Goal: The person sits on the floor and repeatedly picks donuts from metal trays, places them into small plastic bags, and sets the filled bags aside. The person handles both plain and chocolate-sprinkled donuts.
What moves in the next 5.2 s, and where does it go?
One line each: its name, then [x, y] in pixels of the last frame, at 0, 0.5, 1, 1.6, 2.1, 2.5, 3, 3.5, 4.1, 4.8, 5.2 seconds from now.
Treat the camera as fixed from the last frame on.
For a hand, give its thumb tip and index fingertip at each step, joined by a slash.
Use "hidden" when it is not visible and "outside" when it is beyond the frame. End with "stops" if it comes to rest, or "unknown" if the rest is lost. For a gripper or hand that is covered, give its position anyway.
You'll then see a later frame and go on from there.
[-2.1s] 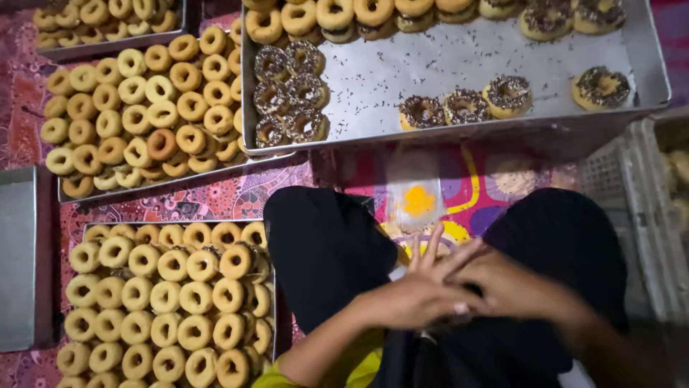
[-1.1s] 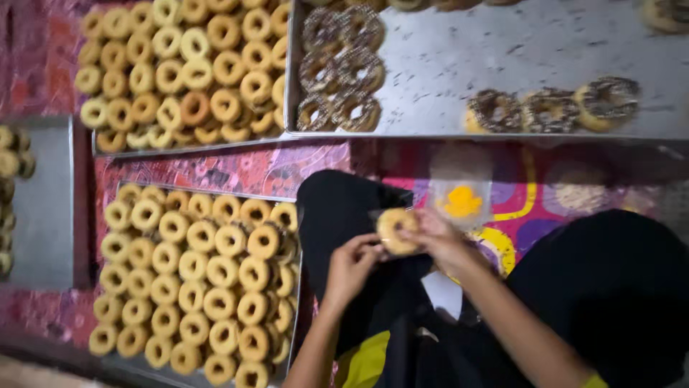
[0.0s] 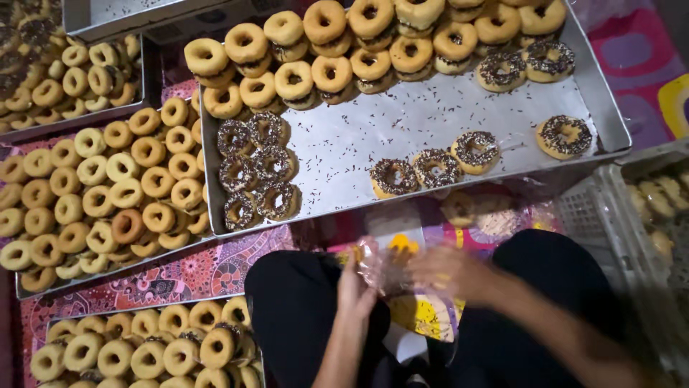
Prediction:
chocolate-sprinkled donut: [475, 151] [494, 150] [421, 300] [399, 287] [426, 355] [424, 375] [396, 356] [309, 314] [467, 206] stops
clear plastic bag with yellow label: [375, 264] [363, 248] [399, 289] [400, 294] [420, 347] [427, 370] [395, 360] [308, 312] [467, 206] stops
clear plastic bag with yellow label: hidden hidden hidden hidden hidden hidden hidden hidden [395, 259] [371, 243] [355, 236]
left hand: [349, 246]/[364, 238] [346, 237]/[361, 228] [391, 278]/[398, 256] [398, 291]/[387, 268] [413, 332]/[416, 310] [421, 372]/[428, 363] [365, 319]/[375, 313] [303, 337]/[301, 329] [397, 266]/[375, 235] [340, 234]/[363, 228] [337, 234]/[358, 223]
right hand: [422, 274]/[410, 250] [488, 182]/[523, 101] [430, 322]/[465, 260] [448, 310]/[444, 288] [452, 311]/[445, 304] [475, 292]/[473, 269] [403, 318]/[391, 304] [335, 308]/[338, 301] [410, 231]/[410, 228] [426, 233]/[419, 211] [463, 174]/[453, 114]

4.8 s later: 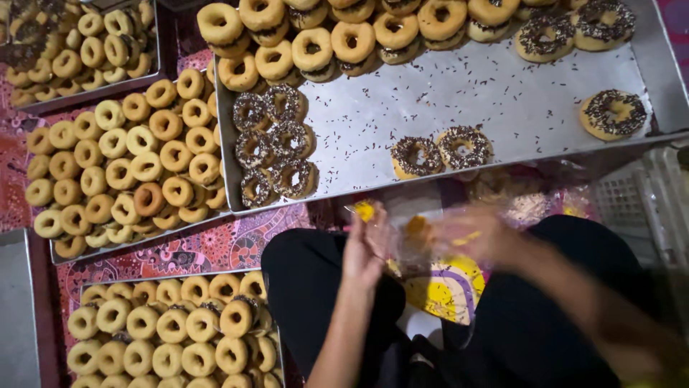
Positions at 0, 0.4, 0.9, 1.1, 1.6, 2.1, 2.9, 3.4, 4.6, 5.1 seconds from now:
chocolate-sprinkled donut: [464, 148] [466, 141] [425, 264] [425, 276] [447, 305] [436, 377] [316, 297] [469, 210] hidden hidden
clear plastic bag with yellow label: [385, 228] [368, 221] [408, 245] [413, 253] [441, 290] [436, 361] [317, 293] [466, 214] hidden hidden
left hand: [354, 217]/[378, 210] [349, 219]/[371, 207] [382, 245]/[404, 232] [404, 254]/[413, 238] [414, 270]/[425, 253] [431, 357]/[448, 343] [306, 314]/[303, 311] [445, 227]/[444, 213] [380, 231]/[378, 216] [410, 247]/[389, 216]
right hand: [444, 222]/[438, 198] [489, 158]/[483, 90] [448, 289]/[510, 238] [446, 283]/[500, 245] [456, 276]/[446, 264] [496, 293]/[490, 242] [340, 283]/[343, 283] [480, 211]/[476, 201] [673, 210]/[688, 191] [400, 215]/[401, 206]

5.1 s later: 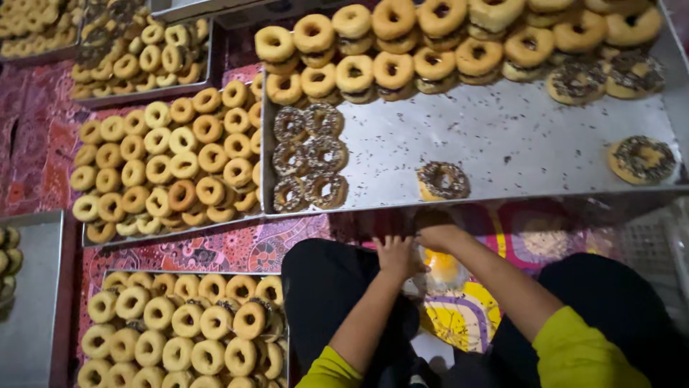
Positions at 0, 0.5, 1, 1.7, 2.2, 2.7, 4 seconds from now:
chocolate-sprinkled donut: [325, 154] [325, 154] [330, 137] [454, 281] [443, 276] [451, 359] [336, 301]
clear plastic bag with yellow label: [436, 262] [346, 262] [300, 234] [411, 274] [441, 288] [451, 363] [332, 301]
left hand: [428, 273]/[409, 240] [334, 244]/[351, 237] [283, 233]/[297, 209] [402, 264]/[383, 234] [451, 276]/[457, 266] [435, 304]/[448, 298] [329, 325]/[331, 321]
right hand: [420, 240]/[421, 232] [373, 296]/[367, 277] [343, 161]/[340, 102] [475, 312]/[546, 248] [475, 321]/[551, 269] [487, 321]/[476, 304] [369, 302]/[371, 292]

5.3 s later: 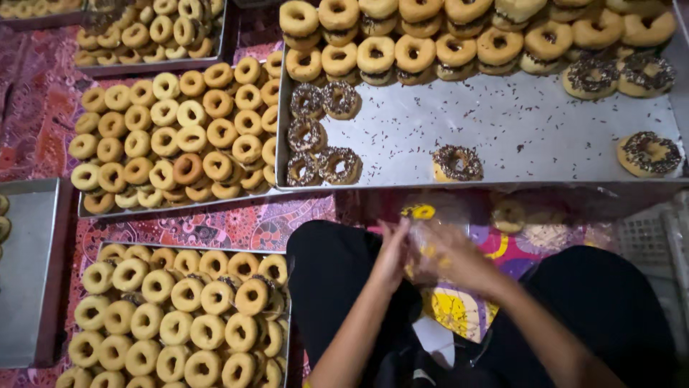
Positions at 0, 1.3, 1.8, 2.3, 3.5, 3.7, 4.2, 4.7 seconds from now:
chocolate-sprinkled donut: [458, 164] [445, 238] [483, 311] hidden [515, 212] stops
clear plastic bag with yellow label: [420, 228] [457, 271] [516, 345] hidden [516, 212] stops
clear plastic bag with yellow label: hidden hidden hidden hidden hidden hidden [438, 252] [403, 225]
left hand: [405, 222]/[408, 222] [444, 232]/[438, 220] [463, 261]/[473, 256] [505, 382]/[518, 376] [430, 260]/[416, 231] [432, 257]/[419, 219] [425, 255]/[413, 224] [396, 221]/[412, 217]
right hand: [423, 261]/[418, 227] [474, 260]/[521, 212] [511, 268]/[507, 254] [505, 352]/[487, 304] [504, 217]/[516, 217] [433, 232]/[433, 230] [424, 231]/[429, 228] [598, 178]/[649, 139]

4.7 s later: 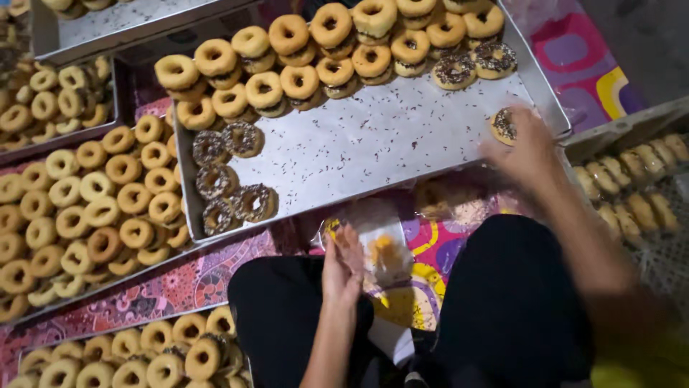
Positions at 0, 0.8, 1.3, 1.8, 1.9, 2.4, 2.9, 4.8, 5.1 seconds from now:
chocolate-sprinkled donut: [506, 126] [390, 262] [380, 254] [396, 319] [400, 335] [374, 337] [289, 332] hidden hidden
clear plastic bag with yellow label: [338, 237] [362, 253] [379, 248] [389, 305] [401, 317] [380, 322] [291, 327] hidden hidden
left hand: [330, 236]/[345, 228] [354, 251]/[355, 242] [374, 248]/[372, 239] [387, 284]/[397, 284] [393, 306]/[400, 295] [346, 298]/[365, 283] [280, 351]/[278, 348] [308, 254]/[307, 251] [377, 262]/[355, 229]
right hand: [484, 152]/[511, 110] [410, 280]/[445, 219] [411, 269]/[419, 234] [406, 292]/[396, 280] [410, 278]/[405, 269] [390, 279]/[385, 283] [311, 316]/[313, 320] [526, 202]/[526, 188] [381, 231]/[376, 224]

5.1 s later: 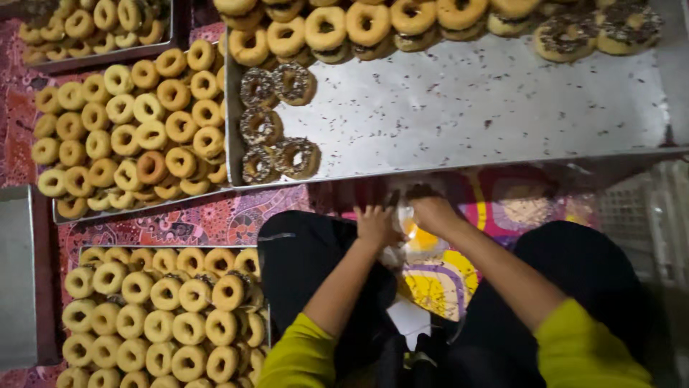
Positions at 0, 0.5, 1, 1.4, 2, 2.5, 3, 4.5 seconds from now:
chocolate-sprinkled donut: [297, 157] [297, 157] [293, 161] [362, 218] [392, 233] [431, 330] hidden [496, 194]
clear plastic bag with yellow label: [415, 232] [398, 239] [274, 213] [330, 211] [392, 233] [431, 320] hidden [496, 194]
left hand: [407, 241]/[391, 202] [389, 223]/[367, 201] [258, 207]/[270, 193] [302, 203]/[323, 185] [408, 228]/[397, 208] [418, 290]/[431, 288] [413, 375]/[432, 358] [413, 237]/[403, 205]
right hand: [420, 212]/[416, 203] [395, 229]/[398, 215] [316, 177]/[282, 118] [374, 239]/[408, 163] [424, 272]/[470, 222] [458, 305]/[448, 286] [438, 360]/[422, 322] [412, 226]/[422, 223]

